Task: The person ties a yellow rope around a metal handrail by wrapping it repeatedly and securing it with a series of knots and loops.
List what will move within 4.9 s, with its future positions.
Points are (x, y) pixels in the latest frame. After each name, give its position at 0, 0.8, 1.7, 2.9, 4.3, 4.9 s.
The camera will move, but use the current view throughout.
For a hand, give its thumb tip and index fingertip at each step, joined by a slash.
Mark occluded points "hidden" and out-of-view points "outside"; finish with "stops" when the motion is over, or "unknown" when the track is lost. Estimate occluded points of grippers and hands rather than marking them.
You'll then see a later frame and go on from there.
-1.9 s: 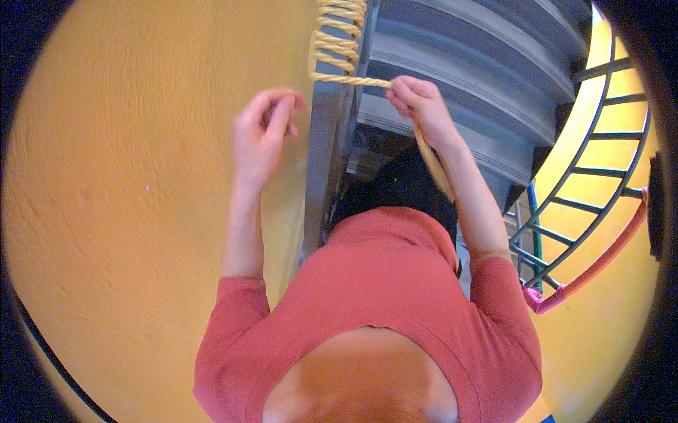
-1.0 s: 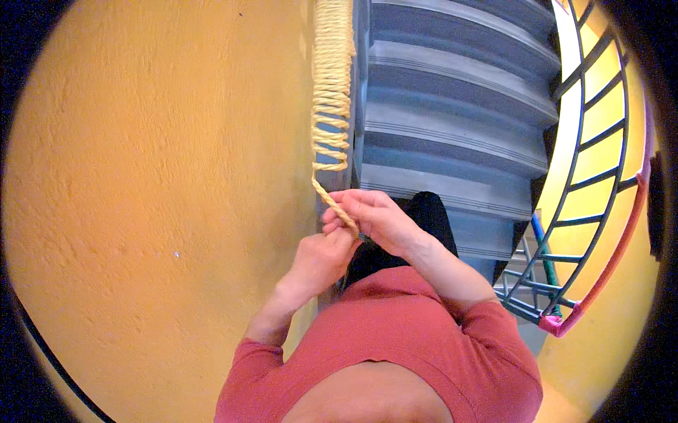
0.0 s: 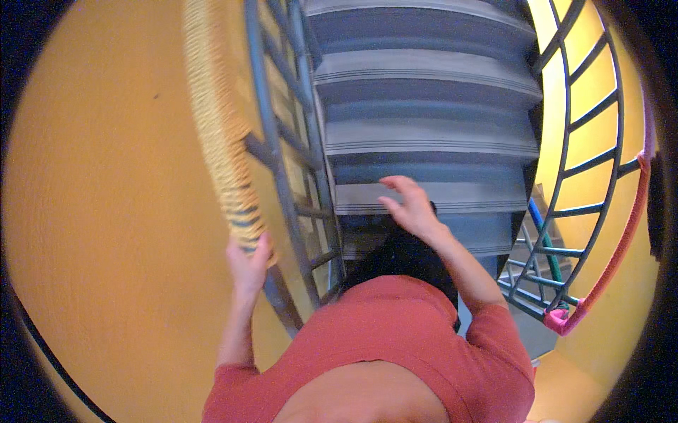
yellow twisted rope: (235, 190) (223, 211) (274, 200) (256, 185) (206, 176) (210, 174)
black-handled scissors: hidden hidden hidden outside (178, 180) (177, 179)
left hand: (267, 234)/(260, 228) (262, 259)/(250, 259) (288, 258)/(263, 269) (258, 243)/(238, 248) (209, 180)/(212, 188) (220, 187)/(221, 194)
right hand: (385, 198)/(388, 180) (387, 121)/(384, 120) unknown

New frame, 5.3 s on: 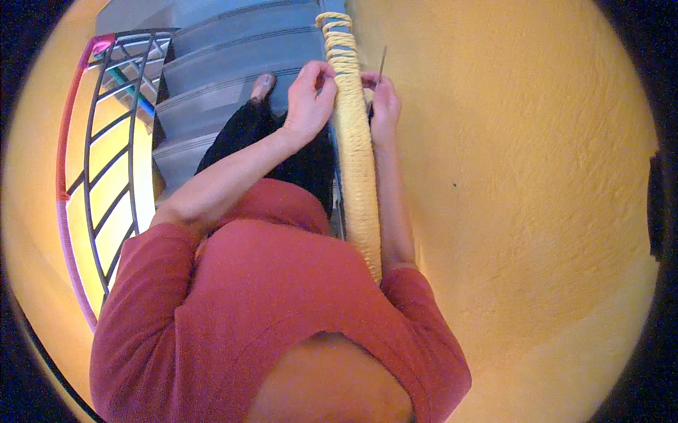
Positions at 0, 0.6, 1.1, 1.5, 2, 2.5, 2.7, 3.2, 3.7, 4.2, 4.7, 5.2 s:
yellow twisted rope: (349, 85) (349, 85) (347, 84) (349, 84) (350, 67) (351, 73) (348, 50) (353, 48) (357, 70) (365, 91) (356, 90) (356, 91)
black-handled scissors: (377, 87) (400, 70) (397, 74) (398, 77) (398, 64) (390, 68) (369, 64) (369, 63) (392, 51) (415, 94) (403, 84) (401, 86)
left hand: (331, 78)/(331, 72) (341, 73)/(341, 66) (338, 70)/(340, 64) (339, 71)/(342, 66) (339, 74)/(335, 69) (340, 86)/(338, 82) (340, 92)/(342, 87) (346, 89)/(351, 84) (337, 82)/(339, 82) (348, 88)/(359, 93) (343, 91)/(355, 98) (338, 92)/(344, 96)
right hand: (376, 78)/(366, 78) (371, 74)/(376, 71) (363, 68)/(369, 73) (366, 74)/(372, 77) (370, 73)/(365, 73) (359, 77)/(366, 82) (354, 85)/(354, 89) (358, 83)/(359, 89) (374, 56)/(387, 60) (395, 93)/(409, 99) (377, 88)/(380, 89) (375, 90)/(376, 94)

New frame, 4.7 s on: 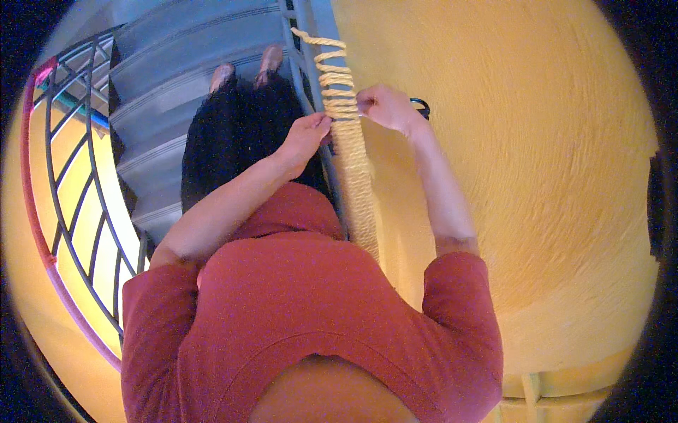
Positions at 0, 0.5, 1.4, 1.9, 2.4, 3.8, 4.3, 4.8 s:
yellow twisted rope: (343, 114) (341, 113) (337, 110) (330, 113) (341, 128) (333, 134) (331, 126) (339, 131)
black-handled scissors: (390, 110) (386, 111) (376, 100) (378, 109) (358, 130) (341, 121) (347, 127) (353, 133)
left hand: (331, 117)/(341, 121) (324, 115)/(329, 117) (317, 110)/(322, 113) (319, 119)/(322, 116) (339, 125)/(343, 120) (353, 111)/(353, 106) (355, 101)/(353, 96) (336, 114)/(333, 105)
right hand: (362, 108)/(363, 106) (359, 108)/(359, 112) (347, 105)/(351, 98) (348, 115)/(352, 108) (359, 118)/(351, 119) (345, 111)/(342, 109) (347, 106)/(335, 108) (356, 115)/(348, 122)

